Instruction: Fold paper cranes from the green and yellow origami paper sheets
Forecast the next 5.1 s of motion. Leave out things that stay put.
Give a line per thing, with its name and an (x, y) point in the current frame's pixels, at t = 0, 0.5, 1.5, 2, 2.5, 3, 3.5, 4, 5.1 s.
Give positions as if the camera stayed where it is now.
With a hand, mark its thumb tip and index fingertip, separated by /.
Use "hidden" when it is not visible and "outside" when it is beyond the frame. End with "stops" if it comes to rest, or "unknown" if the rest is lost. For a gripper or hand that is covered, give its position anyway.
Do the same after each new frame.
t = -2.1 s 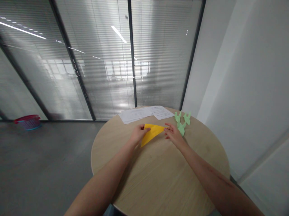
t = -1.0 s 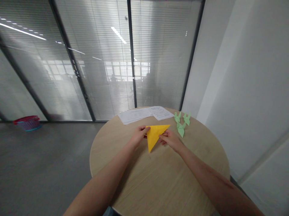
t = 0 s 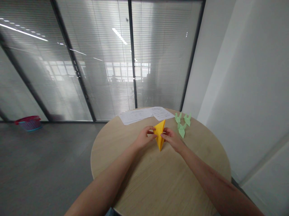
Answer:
yellow origami paper: (160, 134) (159, 135) (163, 132) (159, 136) (158, 138) (158, 135) (154, 136) (155, 138) (154, 131)
left hand: (157, 136)/(156, 130) (161, 140)/(160, 131) (157, 139)/(161, 129) (154, 134)/(159, 130) (152, 136)/(156, 130) (151, 134)/(156, 129) (149, 134)/(154, 130) (153, 135)/(155, 128) (154, 132)/(154, 130)
right hand: (160, 135)/(160, 131) (160, 136)/(160, 133) (159, 136)/(160, 125) (161, 136)/(158, 127) (159, 137)/(158, 127) (157, 139)/(159, 124) (165, 130)/(159, 123) (161, 131)/(157, 131) (163, 130)/(161, 128)

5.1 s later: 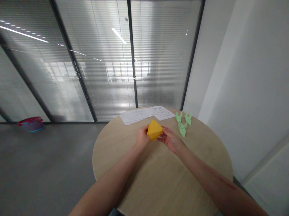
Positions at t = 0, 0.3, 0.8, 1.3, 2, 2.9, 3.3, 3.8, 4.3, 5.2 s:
yellow origami paper: (154, 130) (155, 135) (155, 138) (155, 136) (161, 134) (157, 138) (158, 139) (157, 137) (158, 136) (153, 142)
left hand: (154, 132)/(155, 130) (158, 135)/(161, 134) unknown
right hand: (163, 129)/(161, 127) (164, 129)/(161, 127) (163, 131)/(160, 128) (164, 130)/(160, 128) (167, 128)/(167, 127) (161, 136)/(159, 135) (160, 135)/(159, 139) (163, 132)/(164, 138) (163, 132)/(164, 131) (159, 138)/(159, 136)

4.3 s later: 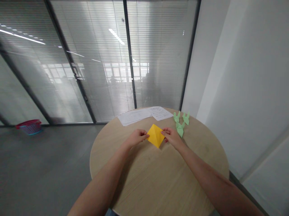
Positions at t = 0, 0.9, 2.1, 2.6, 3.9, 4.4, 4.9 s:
yellow origami paper: (156, 136) (151, 143) (153, 140) (152, 137) (155, 143) (155, 143) (153, 135)
left hand: (150, 135)/(148, 139) (149, 131)/(149, 132) (153, 136)/(154, 136) (151, 133)/(152, 133) (156, 137)/(156, 138) (156, 137)/(157, 138) (152, 130)/(153, 131)
right hand: (161, 133)/(161, 132) (157, 138)/(157, 137) (160, 133)/(159, 132) (163, 131)/(161, 131) (158, 138)/(157, 136) (158, 136)/(158, 132) (156, 138)/(156, 132)

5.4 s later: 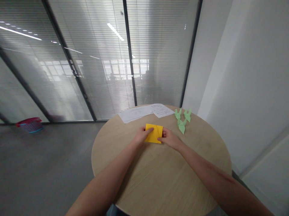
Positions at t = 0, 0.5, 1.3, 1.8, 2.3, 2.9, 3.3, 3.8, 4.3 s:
yellow origami paper: (154, 134) (151, 130) (156, 137) (159, 141) (155, 134) (155, 135) (154, 133) (154, 133) (159, 137)
left hand: (155, 129)/(154, 129) (151, 125)/(151, 126) (156, 130)/(156, 132) (158, 135)/(157, 137) (153, 128)/(152, 129) (153, 128)/(152, 130) (151, 126)/(152, 128) (151, 131)/(150, 126) (155, 133)/(156, 132)
right hand: (157, 140)/(155, 131) (160, 141)/(154, 131) (159, 132)/(159, 132) (159, 133)/(159, 134) (159, 135)/(156, 131) (159, 135)/(157, 133) (159, 133)/(159, 136) (159, 135)/(157, 134) (159, 135)/(157, 132)

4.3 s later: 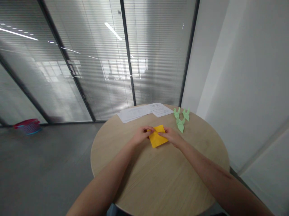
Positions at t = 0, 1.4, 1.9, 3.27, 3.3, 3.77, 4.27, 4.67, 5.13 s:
left hand: (153, 132)/(155, 132) (155, 131)/(155, 129) (155, 130)/(154, 124) (155, 132)/(154, 126) (155, 131)/(154, 126) (154, 132)/(153, 128) (154, 131)/(152, 131) (154, 131)/(153, 133) (155, 132)/(155, 134)

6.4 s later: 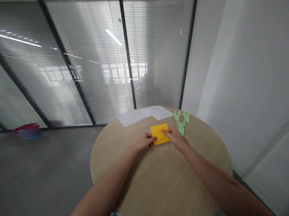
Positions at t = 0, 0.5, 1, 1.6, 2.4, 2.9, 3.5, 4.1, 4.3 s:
yellow origami paper: (160, 134) (163, 132) (159, 137) (160, 135) (159, 142) (158, 140) (157, 142) (158, 144) (157, 145)
left hand: (158, 139)/(156, 142) (157, 142)/(156, 146) (157, 137)/(156, 134) (160, 141)/(159, 142) (156, 136)/(155, 137) (155, 133)/(156, 133) (155, 133)/(154, 132) (156, 136)/(156, 134) (156, 136)/(156, 138)
right hand: (162, 131)/(160, 132) (165, 129)/(163, 130) (161, 133)/(159, 134) (161, 133)/(159, 133) (158, 136)/(157, 136) (161, 134)/(158, 131) (162, 135)/(158, 136) (159, 135)/(158, 138) (158, 136)/(158, 140)

